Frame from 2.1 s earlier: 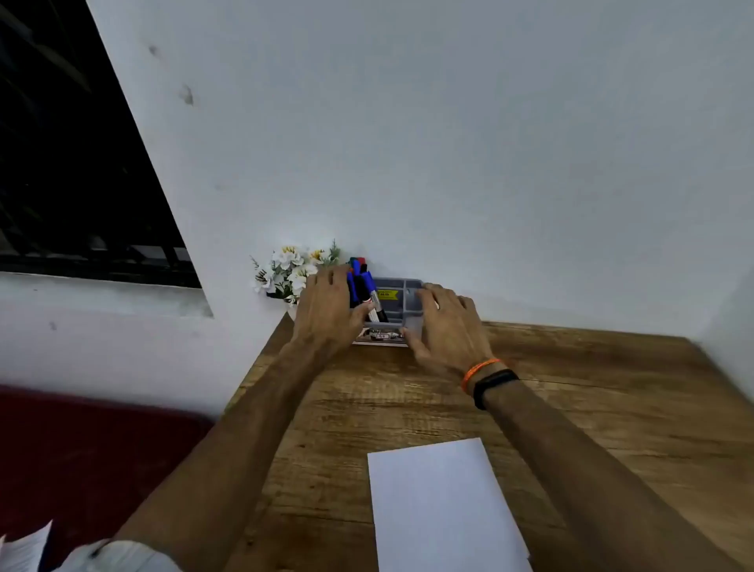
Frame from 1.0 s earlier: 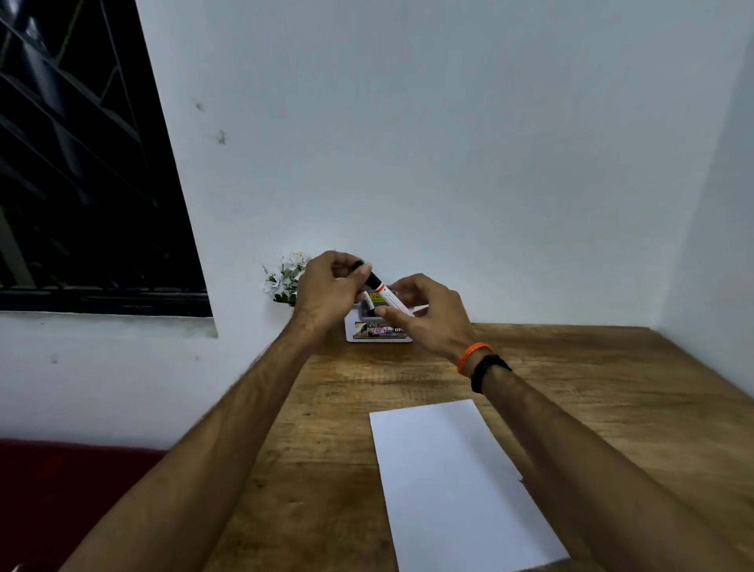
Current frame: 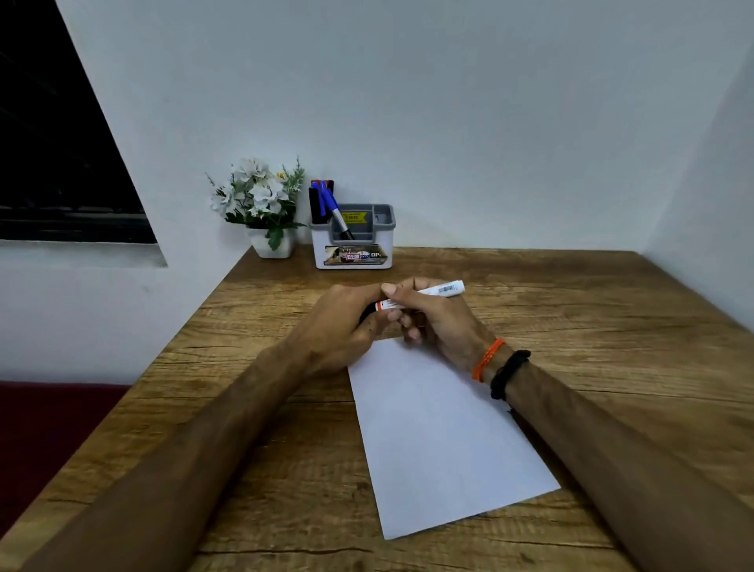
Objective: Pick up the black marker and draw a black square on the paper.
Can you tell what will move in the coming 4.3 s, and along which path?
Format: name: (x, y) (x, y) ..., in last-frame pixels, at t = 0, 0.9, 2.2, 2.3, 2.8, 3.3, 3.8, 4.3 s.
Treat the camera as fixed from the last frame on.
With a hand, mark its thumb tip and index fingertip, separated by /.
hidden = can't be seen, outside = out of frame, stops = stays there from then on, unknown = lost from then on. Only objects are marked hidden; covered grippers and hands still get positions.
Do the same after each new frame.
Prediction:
white-barrelled black marker: (418, 296) (441, 293) (395, 322) (391, 327) (389, 352) (385, 356) stops
black marker cap: (368, 310) (345, 325) (329, 332) stops
white sheet of paper: (442, 427) (441, 427) (435, 412) stops
left hand: (397, 307)/(399, 308) (388, 357)/(396, 331) (354, 351)/(359, 358) (347, 347)/(360, 355) (358, 354)/(377, 341) stops
right hand: (384, 286)/(398, 303) (416, 283)/(419, 291) (363, 327)/(348, 334) (357, 330)/(345, 338) (347, 373)/(346, 374) stops

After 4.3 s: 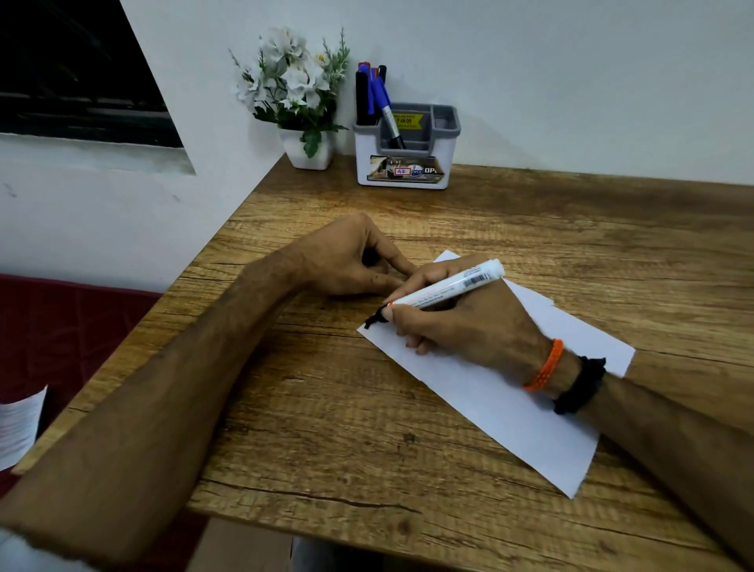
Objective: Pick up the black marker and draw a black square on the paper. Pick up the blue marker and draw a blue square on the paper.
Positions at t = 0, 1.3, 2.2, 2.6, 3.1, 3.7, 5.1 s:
white-barrelled black marker: (438, 292) (476, 258) (501, 228) (493, 227) (466, 230) (455, 240) (443, 80)
black marker cap: (370, 256) (369, 248) (387, 227) (403, 228) (389, 215) (393, 221) (461, 28)
left hand: (407, 286)/(427, 274) (395, 270)/(424, 255) (399, 246)/(403, 227) (408, 241)/(414, 221) (401, 226)/(402, 210) (402, 223)/(407, 210) (400, 212)/(373, 196)
right hand: (389, 308)/(390, 308) (411, 271)/(414, 263) (464, 222)/(441, 223) (451, 219)/(447, 225) (450, 218)/(437, 224) (433, 241)/(430, 227) (419, 97)/outside

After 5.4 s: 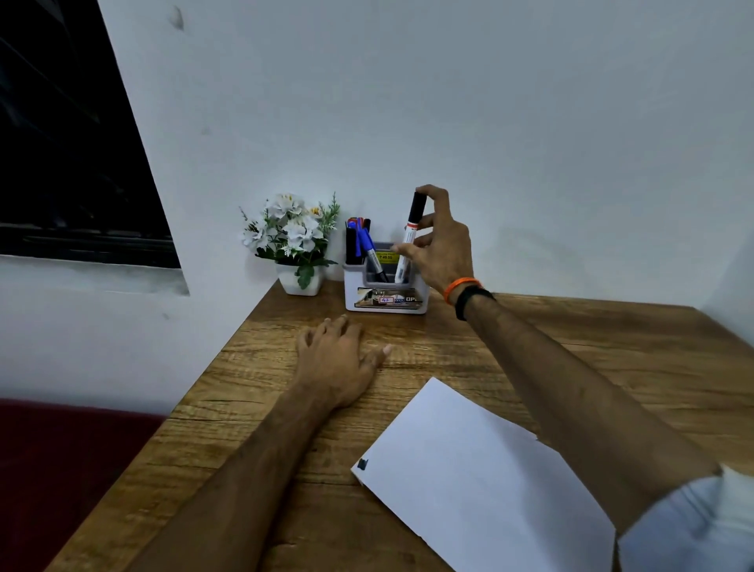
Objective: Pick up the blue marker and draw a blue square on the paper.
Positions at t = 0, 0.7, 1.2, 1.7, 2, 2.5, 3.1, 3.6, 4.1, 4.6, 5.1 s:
black marker cap: (417, 206) (408, 231) stops
thick blue permanent marker: (372, 255) (372, 254) (398, 240) (425, 344) (444, 346) (450, 350) (453, 356) (476, 367) (441, 405) (436, 411) (434, 419)
wide blue marker cap: (365, 239) (365, 237) (395, 196) (386, 338) (395, 364) (397, 370) (393, 373) (377, 385) stops
left hand: (386, 342)/(362, 324) (387, 341)/(361, 324) (387, 316)/(363, 300) (396, 351)/(387, 337) (417, 371)/(412, 365) (432, 363)/(410, 383) (440, 367)/(445, 368) (425, 406)/(430, 403) (390, 404)/(417, 403) (398, 408)/(424, 400) (400, 412)/(425, 401)
right hand: (393, 248)/(419, 193) (375, 268)/(383, 241) (391, 236)/(401, 224) (429, 355)/(433, 326) (437, 364)/(436, 335) (419, 343)/(428, 369) (423, 347)/(445, 364) (452, 360)/(419, 369) (394, 425)/(384, 423) (392, 431)/(388, 435) (390, 439)/(385, 440)

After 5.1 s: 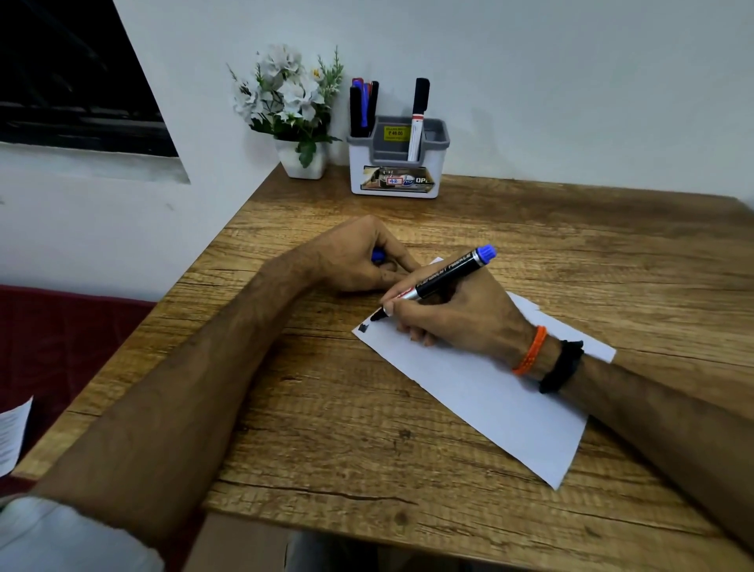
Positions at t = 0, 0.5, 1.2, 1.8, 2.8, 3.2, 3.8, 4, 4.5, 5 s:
thick blue permanent marker: (436, 282) (436, 281) (439, 278) (441, 275) (484, 222) (464, 225) (440, 238) (438, 224) (429, 215) (434, 153)
wide blue marker cap: (378, 255) (377, 256) (377, 256) (377, 256) (388, 219) (397, 222) (392, 222) (387, 208) (420, 152) (445, 88)
left hand: (403, 283)/(429, 272) (405, 284)/(430, 274) (406, 285)/(430, 276) (406, 282)/(428, 274) (399, 233)/(410, 226) (403, 232)/(413, 223) (391, 222)/(398, 221) (390, 212)/(394, 197) (425, 173)/(380, 122) (406, 220)/(375, 201)
right hand: (391, 301)/(387, 302) (389, 301)/(387, 303) (395, 301)/(389, 303) (397, 298)/(392, 299) (461, 211)/(444, 218) (455, 220)/(443, 224) (436, 242)/(435, 233) (434, 229)/(433, 219) (412, 228)/(410, 107) (417, 167)/(435, 63)

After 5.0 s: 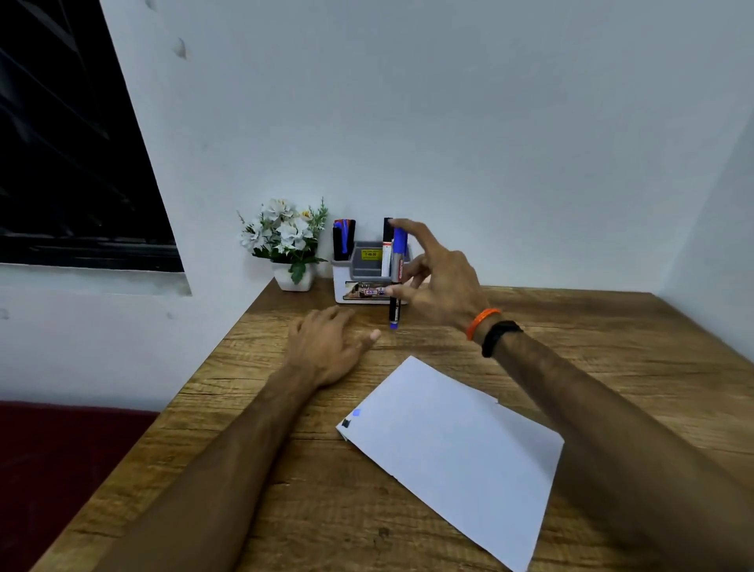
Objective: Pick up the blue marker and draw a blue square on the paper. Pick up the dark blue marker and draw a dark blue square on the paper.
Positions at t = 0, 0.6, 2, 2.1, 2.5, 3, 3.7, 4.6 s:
thick blue permanent marker: (397, 280) (384, 240) hidden hidden (376, 251) stops
wide blue marker cap: (399, 241) (389, 211) hidden hidden (377, 236) stops
slim dark blue marker with teal end: hidden (344, 241) (345, 243) (344, 241) (352, 209) (391, 339) (398, 318) (407, 325)
slim dark blue marker cap: hidden (344, 236) (344, 233) (343, 229) (361, 175) (359, 307) hidden (359, 341)
left hand: (380, 329)/(355, 311) (378, 336)/(355, 315) (354, 329)/(328, 310) (354, 329)/(329, 310) (356, 328)/(330, 309) (358, 296)/(357, 290) (383, 337)/(379, 350) (398, 340)/(401, 339)
right hand: (385, 289)/(393, 220) (376, 245)/(390, 195) (340, 251)/(349, 236) (339, 247)/(348, 233) (353, 196)/(365, 186) (367, 322)/(373, 308) (389, 320)/(390, 321) (388, 320)/(399, 333)

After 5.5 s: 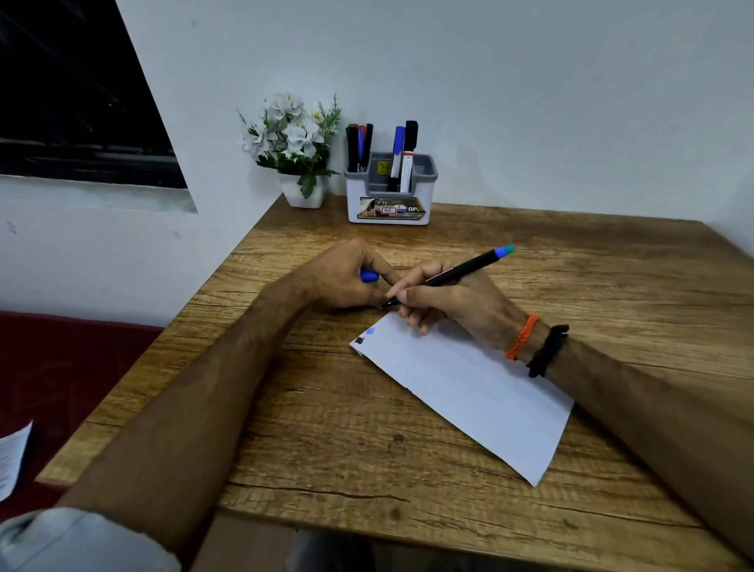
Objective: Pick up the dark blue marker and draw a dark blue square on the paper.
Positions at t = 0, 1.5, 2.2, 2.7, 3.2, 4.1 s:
slim dark blue marker with teal end: (450, 275) (438, 289) (437, 289) (441, 286) (441, 286) (455, 273)
right hand: (401, 295)/(390, 298) (395, 310)/(388, 312) (393, 309)/(386, 314) (395, 305)/(390, 311) (397, 307)/(392, 311) (405, 287)/(400, 294)

